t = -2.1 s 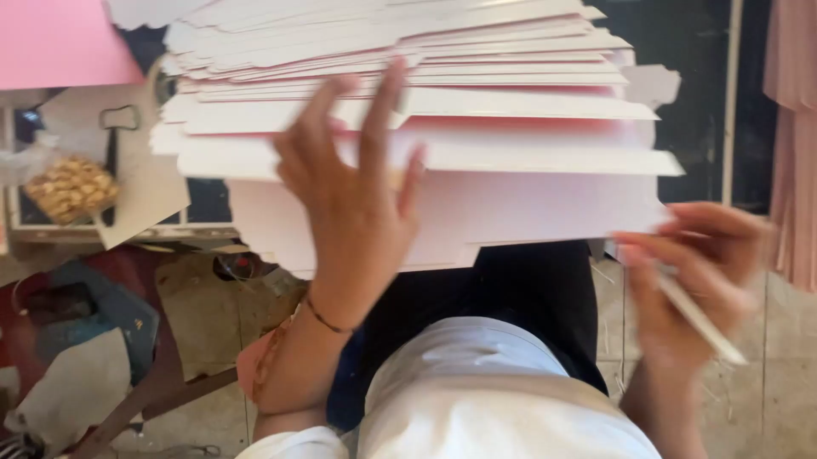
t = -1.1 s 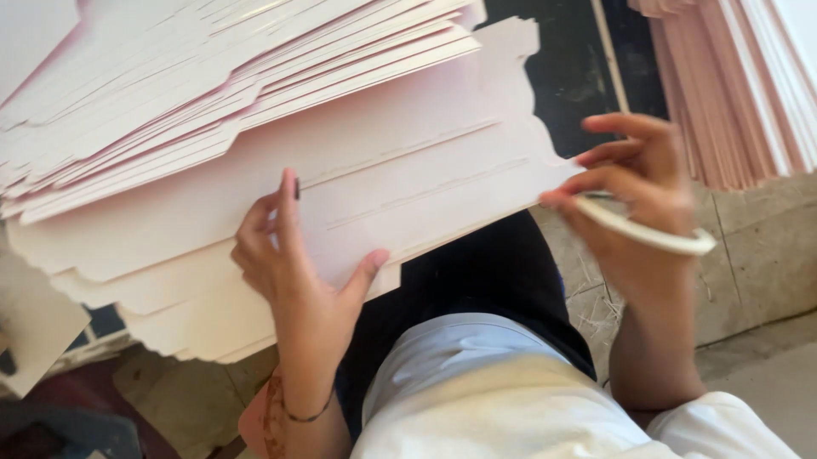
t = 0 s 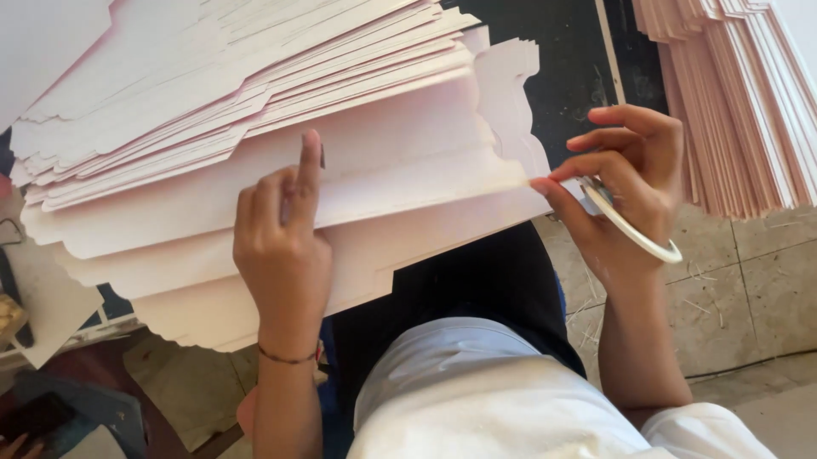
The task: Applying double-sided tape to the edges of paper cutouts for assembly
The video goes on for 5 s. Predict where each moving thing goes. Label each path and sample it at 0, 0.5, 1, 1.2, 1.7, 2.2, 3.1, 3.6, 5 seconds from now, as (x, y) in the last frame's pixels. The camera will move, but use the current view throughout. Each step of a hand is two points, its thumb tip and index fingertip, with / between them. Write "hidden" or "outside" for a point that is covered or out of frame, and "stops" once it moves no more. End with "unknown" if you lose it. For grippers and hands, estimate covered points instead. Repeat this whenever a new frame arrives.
white double-sided tape roll: (631, 222) (616, 246) (607, 256) (612, 284) (476, 278) (658, 225) (619, 213) (607, 234) (663, 222)
left hand: (275, 197)/(311, 145) (493, 207)/(513, 171) (495, 205)/(514, 169) (471, 210)/(504, 170) (372, 251)/(342, 189) (379, 257)/(346, 186) (272, 201)/(314, 126) (484, 206)/(506, 167) (381, 261)/(348, 187)
right hand: (530, 176)/(555, 176) (538, 193)/(540, 195) (534, 195)/(539, 194) (537, 228)/(542, 222) (388, 259)/(394, 261) (564, 191)/(587, 185) (526, 169)/(548, 167) (532, 183)/(537, 186) (570, 188)/(592, 189)

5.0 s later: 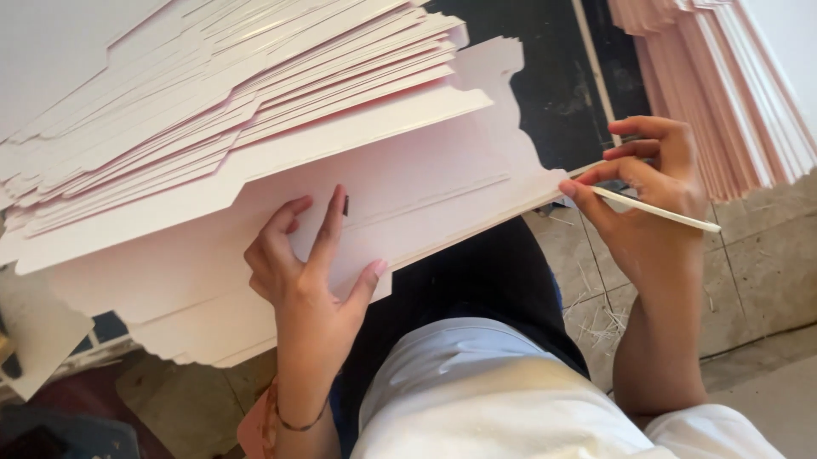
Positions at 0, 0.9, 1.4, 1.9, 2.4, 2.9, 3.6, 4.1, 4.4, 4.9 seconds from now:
white double-sided tape roll: (654, 209) (606, 201) (597, 231) (488, 283) (488, 281) (650, 206) (611, 201) (604, 216) (608, 252) (468, 278)
left hand: (380, 265)/(344, 193) (270, 194)/(312, 127) (486, 193)/(504, 154) (362, 252)/(331, 183) (377, 262)/(320, 190) (395, 262)/(355, 196) (275, 217)/(314, 138) (467, 208)/(489, 170) (477, 202)/(508, 165) (357, 261)/(311, 196)
right hand: (561, 182)/(583, 181) (524, 160)/(533, 160) (522, 182)/(526, 189) (401, 273)/(399, 269) (406, 256)/(410, 242) (552, 187)/(577, 179) (517, 169)/(542, 165) (526, 179)/(532, 184) (536, 203)/(541, 204) (383, 271)/(392, 270)

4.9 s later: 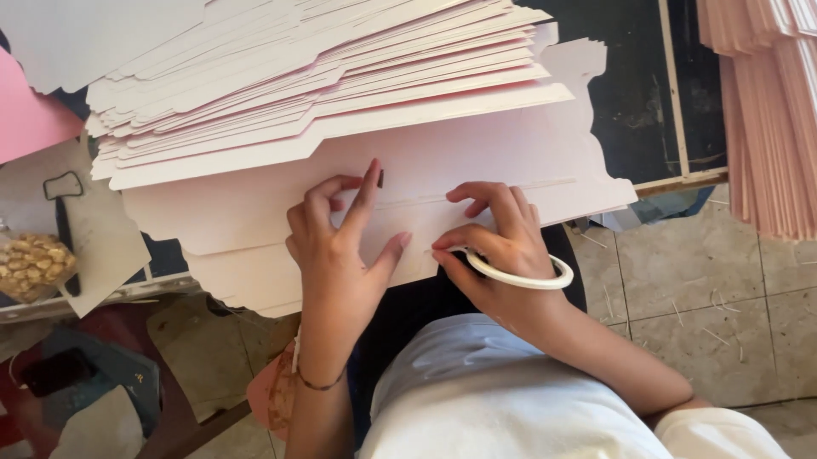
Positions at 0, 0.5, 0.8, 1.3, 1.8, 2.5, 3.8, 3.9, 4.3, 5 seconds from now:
white double-sided tape roll: (518, 268) (601, 266) (727, 230) (759, 239) (688, 220) (654, 226) (623, 230) (687, 214) (689, 211) (673, 194)
left hand: (406, 236)/(378, 165) (426, 241)/(371, 164) (423, 244)/(378, 163) (534, 233)/(516, 161) (337, 167)/(390, 101) (529, 184)/(562, 147) (403, 225)/(352, 149) (403, 228)/(356, 151) (491, 217)/(455, 132) (364, 179)/(421, 110)
right hand: (434, 248)/(443, 249) (513, 232)/(532, 231) (624, 190)/(652, 194) (657, 183)/(685, 185) (595, 171)/(617, 172) (582, 173)/(585, 179) (526, 203)/(549, 192) (593, 176)/(615, 178) (596, 179)/(617, 184) (594, 145)/(603, 150)

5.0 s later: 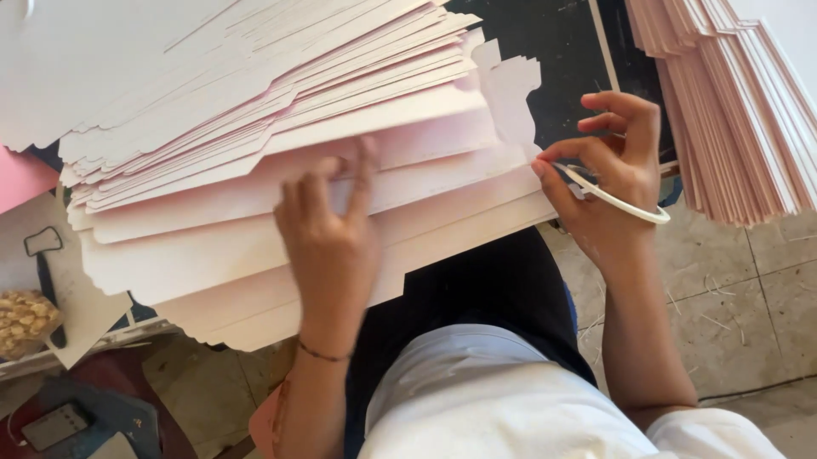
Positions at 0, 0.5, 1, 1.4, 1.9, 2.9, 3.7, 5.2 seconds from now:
white double-sided tape roll: (615, 195) (614, 239) (479, 267) (451, 269) (639, 196) (599, 193) (602, 240) (630, 195)
left hand: (326, 208)/(368, 140) (495, 185)/(525, 146) (358, 244)/(327, 181) (370, 240)/(328, 179) (381, 242)/(353, 177) (289, 191)/(323, 131) (400, 197)/(450, 145) (465, 216)/(439, 142)
right hand: (538, 156)/(547, 159) (538, 185)/(547, 190) (392, 250)/(394, 242) (376, 240)/(393, 245) (548, 175)/(571, 174) (514, 155)/(531, 157) (523, 190)/(526, 186) (541, 158)/(569, 161)

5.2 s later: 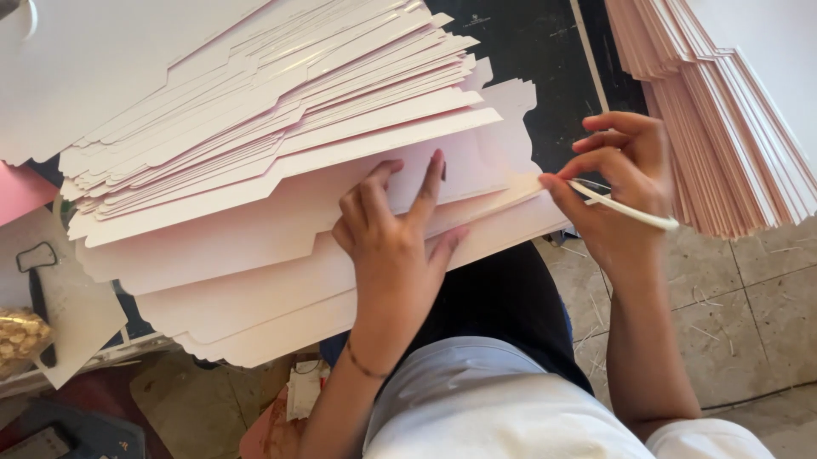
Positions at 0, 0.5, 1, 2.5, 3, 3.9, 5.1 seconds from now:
white double-sided tape roll: (623, 207) (609, 196) (597, 195) (594, 223) (616, 234) (485, 263) (620, 206)
left hand: (464, 228)/(439, 157) (273, 208)/(292, 135) (327, 242)/(358, 188) (517, 223)/(507, 176) (517, 219)/(497, 173) (370, 234)/(309, 165) (400, 243)/(363, 164)
right hand: (537, 172)/(563, 175) (526, 164)/(545, 164) (515, 172)/(532, 177) (526, 182)/(532, 183) (552, 183)/(553, 167) (399, 248)/(408, 244) (533, 192)/(553, 193)

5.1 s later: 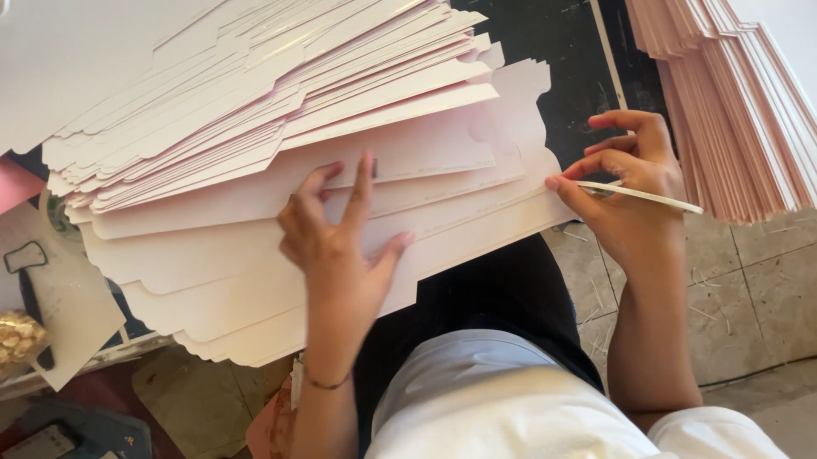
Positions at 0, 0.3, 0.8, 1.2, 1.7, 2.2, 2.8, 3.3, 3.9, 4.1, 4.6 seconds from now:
white double-sided tape roll: (638, 195) (674, 203) (675, 174) (614, 187) (609, 207) (603, 214) (623, 250) (612, 239) (537, 80) (517, 40) outside
fanned stack of pale pink paper cutouts: (281, 89) (281, 89) (281, 89) (276, 97) (284, 98) (284, 98) (269, 109) (257, 97) (248, 30) outside outside
left hand: (408, 237)/(370, 156) (465, 216)/(438, 160) (335, 231)/(364, 156) (257, 173)/(270, 104) (481, 200)/(510, 161) (478, 191)/(507, 153) (412, 175)/(400, 104) (166, 224)/(186, 127) (238, 113)/(238, 51) (198, 73)/(199, 6) (148, 77)/outside
right hand: (546, 182)/(568, 182) (571, 156)/(595, 152) (586, 118)/(602, 117) (526, 152)/(547, 148) (534, 166)/(536, 170) (538, 161)/(539, 164) (552, 203)/(560, 196) (537, 195)/(538, 187) (572, 118)/(586, 100) (550, 36)/(548, 4) outside

